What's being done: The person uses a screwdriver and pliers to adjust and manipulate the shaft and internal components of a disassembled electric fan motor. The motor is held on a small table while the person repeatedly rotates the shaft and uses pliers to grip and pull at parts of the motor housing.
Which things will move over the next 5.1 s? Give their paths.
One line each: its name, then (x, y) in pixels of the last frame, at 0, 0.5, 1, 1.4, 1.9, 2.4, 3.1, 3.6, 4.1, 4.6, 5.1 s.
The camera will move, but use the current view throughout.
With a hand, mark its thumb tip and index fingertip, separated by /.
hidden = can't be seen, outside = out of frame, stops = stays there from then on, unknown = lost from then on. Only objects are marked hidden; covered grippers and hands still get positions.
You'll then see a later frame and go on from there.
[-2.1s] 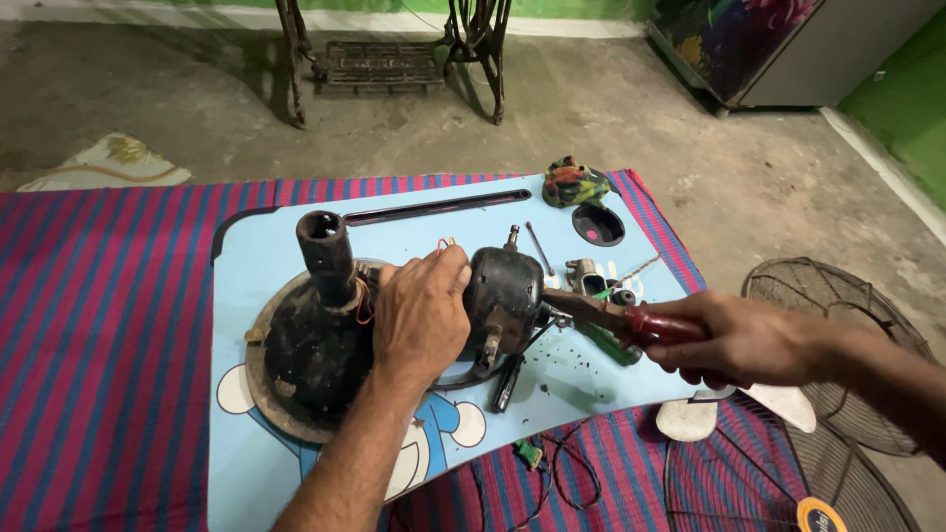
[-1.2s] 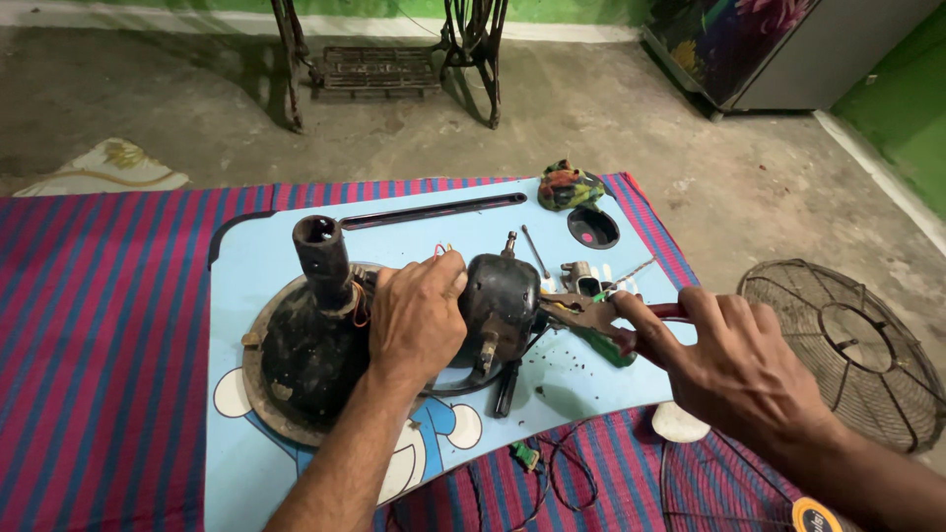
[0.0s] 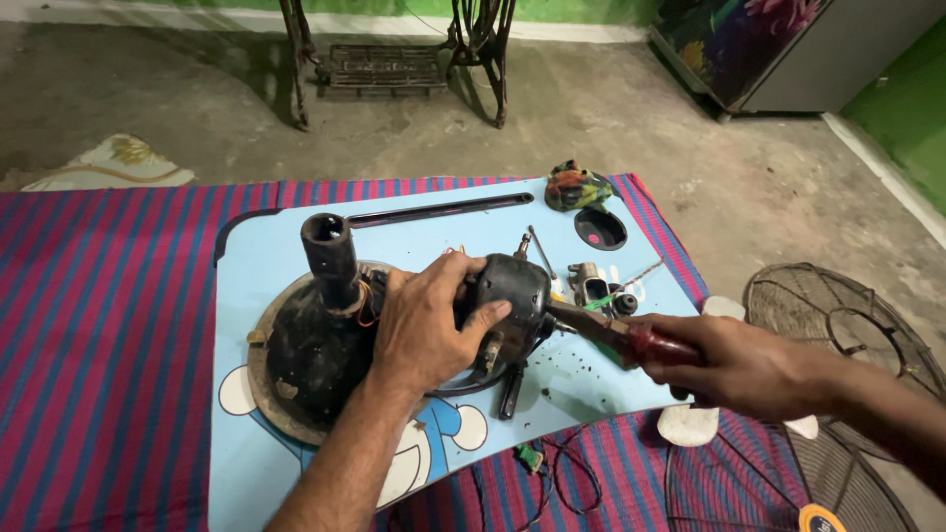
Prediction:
red-handled pliers: (628, 340) (625, 316) (632, 328) (633, 324) (632, 322) (627, 316) (632, 323) (631, 332) (639, 336) (627, 333) (625, 316)
right hand: (639, 371)/(620, 354) (684, 342)/(626, 281) (668, 364)/(638, 338) (665, 360)/(626, 334) (647, 339)/(626, 295) (666, 337)/(629, 282) (642, 343)/(630, 322) (657, 358)/(645, 349) (659, 363)/(632, 334) (636, 356)/(613, 308) (673, 342)/(626, 285)

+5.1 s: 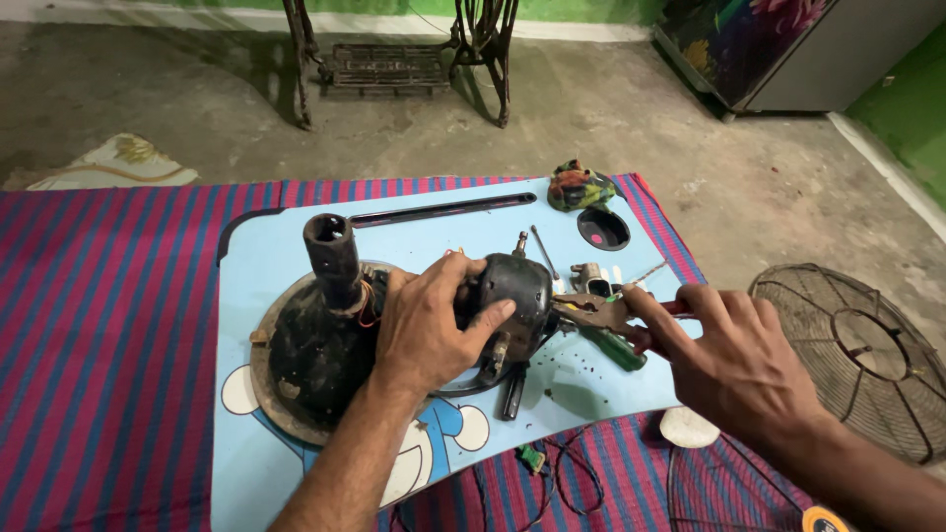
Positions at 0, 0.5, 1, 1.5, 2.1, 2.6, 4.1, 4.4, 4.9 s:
red-handled pliers: (628, 316) (637, 337) (633, 334) (627, 326) (627, 344) (634, 337) (639, 344) (638, 343) (626, 346)
right hand: (677, 343)/(629, 286) (653, 365)/(620, 329) (650, 368)/(654, 360) (684, 356)/(631, 290) (641, 379)/(618, 346) (648, 364)/(636, 345) (649, 365)/(635, 351) (648, 369)/(632, 359) (673, 403)/(641, 316)

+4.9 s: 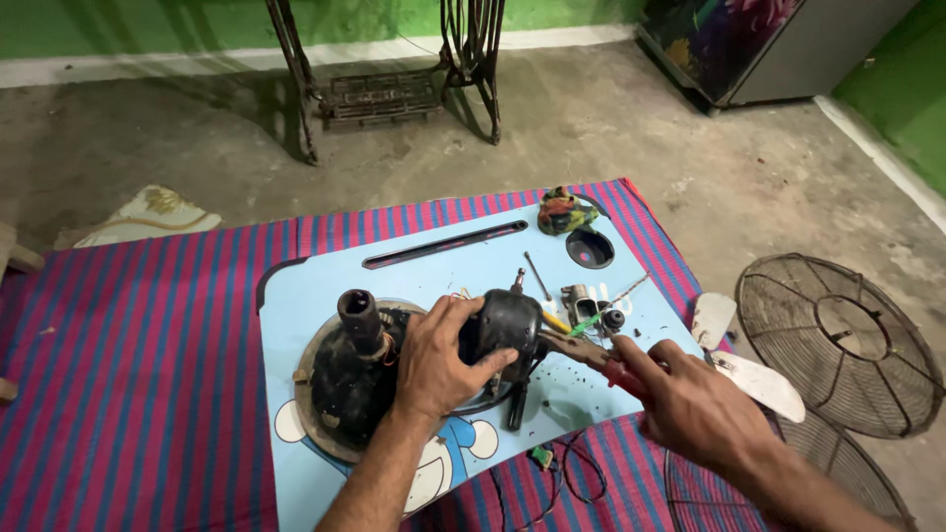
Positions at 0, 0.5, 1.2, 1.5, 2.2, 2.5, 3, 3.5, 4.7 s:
red-handled pliers: (609, 365) (611, 366) (611, 374) (610, 373) (604, 367) (607, 365) (602, 407) (605, 373) (604, 365)
left hand: (513, 360)/(479, 307) (515, 361)/(482, 307) (475, 314)/(472, 307) (475, 309)/(473, 307) (472, 310)/(468, 311) (480, 310)/(472, 312) (517, 353)/(477, 300) (526, 376)/(476, 293) (509, 354)/(502, 301)
right hand: (652, 413)/(620, 338) (645, 414)/(615, 328) (624, 404)/(607, 400) (624, 404)/(609, 395) (646, 397)/(607, 332) (648, 415)/(609, 330) (619, 432)/(605, 391) (609, 400)/(592, 398) (588, 406)/(590, 368)

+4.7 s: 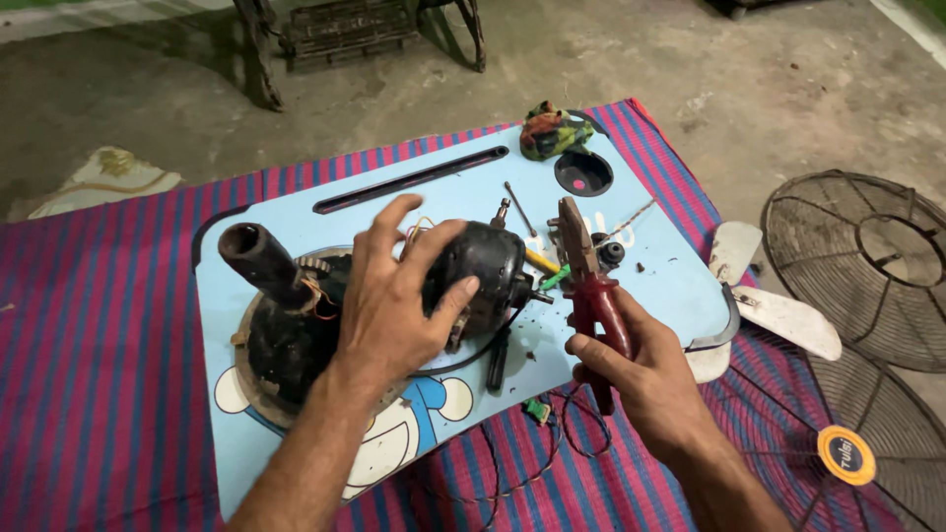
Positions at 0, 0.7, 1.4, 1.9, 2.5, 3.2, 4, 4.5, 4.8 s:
red-handled pliers: (593, 293) (608, 293) (611, 299) (604, 311) (602, 317) (569, 339) (550, 345) stops
black fan motor: (477, 275) (480, 278) (477, 266) (464, 256) stops
left hand: (474, 287)/(458, 224) (444, 311)/(528, 246) (500, 294)/(482, 212) (500, 226)/(426, 206) (483, 209)/(419, 205) (470, 232)/(431, 207) (472, 241)/(427, 207) (430, 214)/(431, 208) (418, 218)/(423, 217)
right hand: (573, 340)/(579, 297) (588, 340)/(594, 296) (591, 347)/(597, 303) (582, 354)/(592, 318) (576, 381)/(586, 321) (574, 369)/(561, 358) (565, 379)/(547, 371) (578, 383)/(535, 374) (575, 376)/(534, 362)

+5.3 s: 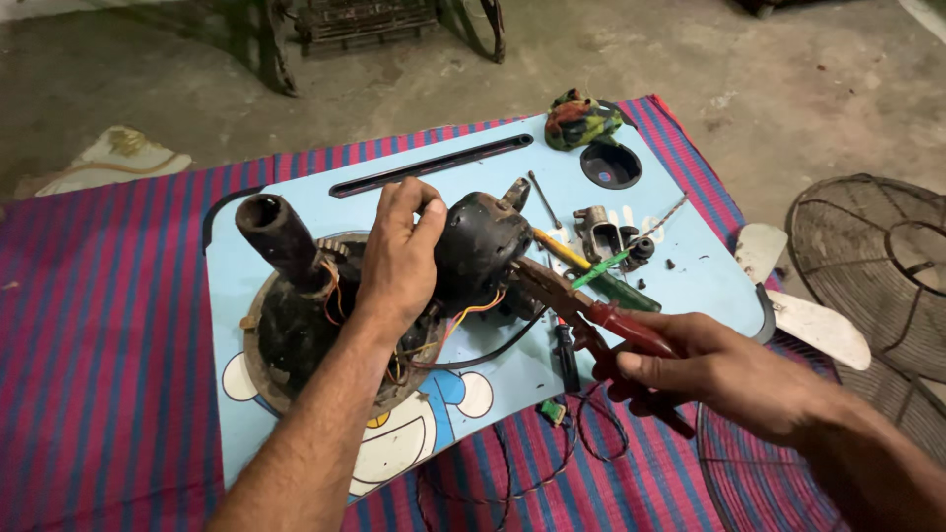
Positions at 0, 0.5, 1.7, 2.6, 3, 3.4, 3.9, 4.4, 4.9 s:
red-handled pliers: (594, 325) (599, 326) (595, 296) (603, 310) (596, 308) (594, 293) (596, 316) (598, 305) (592, 297)
left hand: (438, 205)/(438, 209) (438, 205)/(438, 212) (435, 206)/(435, 221) (434, 210)/(433, 228) (435, 211)/(436, 229) (435, 212)/(437, 229) (432, 212)/(433, 227) (433, 211)/(435, 233) (435, 212)/(436, 235)
right hand: (622, 357)/(601, 320) (617, 367)/(602, 336) (649, 319)/(604, 253) (644, 346)/(617, 315) (646, 339)/(615, 279) (642, 331)/(612, 259) (638, 357)/(611, 305) (632, 339)/(613, 313) (633, 343)/(608, 268)

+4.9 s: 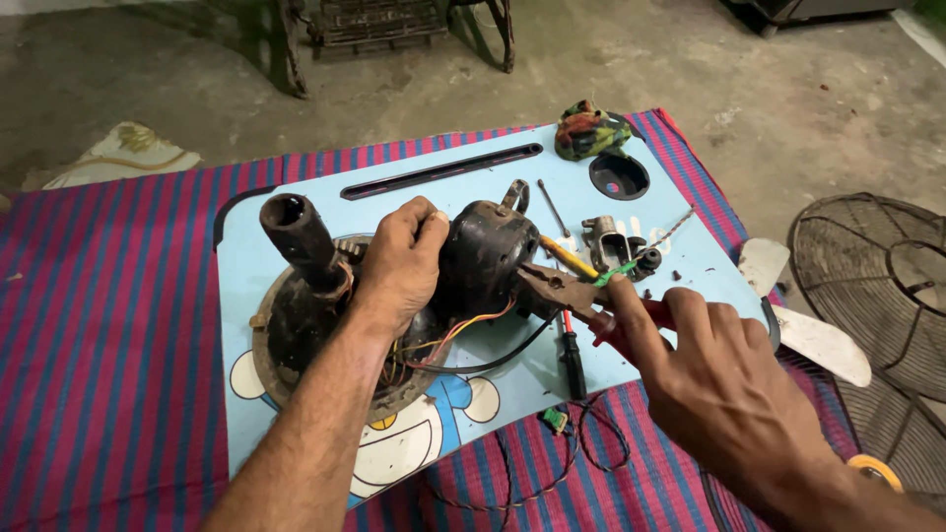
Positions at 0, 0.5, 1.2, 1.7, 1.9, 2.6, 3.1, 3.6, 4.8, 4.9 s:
red-handled pliers: (603, 306) (594, 338) (601, 332) (597, 318) (598, 311) (595, 338) (596, 342) (622, 346) (625, 351) (619, 353)
left hand: (446, 216)/(445, 239) (441, 214)/(440, 236) (446, 214)/(446, 235) (446, 216)/(447, 237) (448, 216)/(448, 235) (455, 209)/(447, 221) (444, 213)/(427, 230) (441, 212)/(429, 228) (438, 241)/(431, 246) (439, 237)/(433, 242)
right hand: (643, 353)/(620, 277) (614, 376)/(593, 316) (629, 377)/(610, 355) (630, 356)/(615, 292) (640, 351)/(627, 277) (599, 370)/(570, 327) (610, 375)/(586, 349) (638, 389)/(616, 356) (618, 394)/(618, 350) (610, 400)/(610, 353)

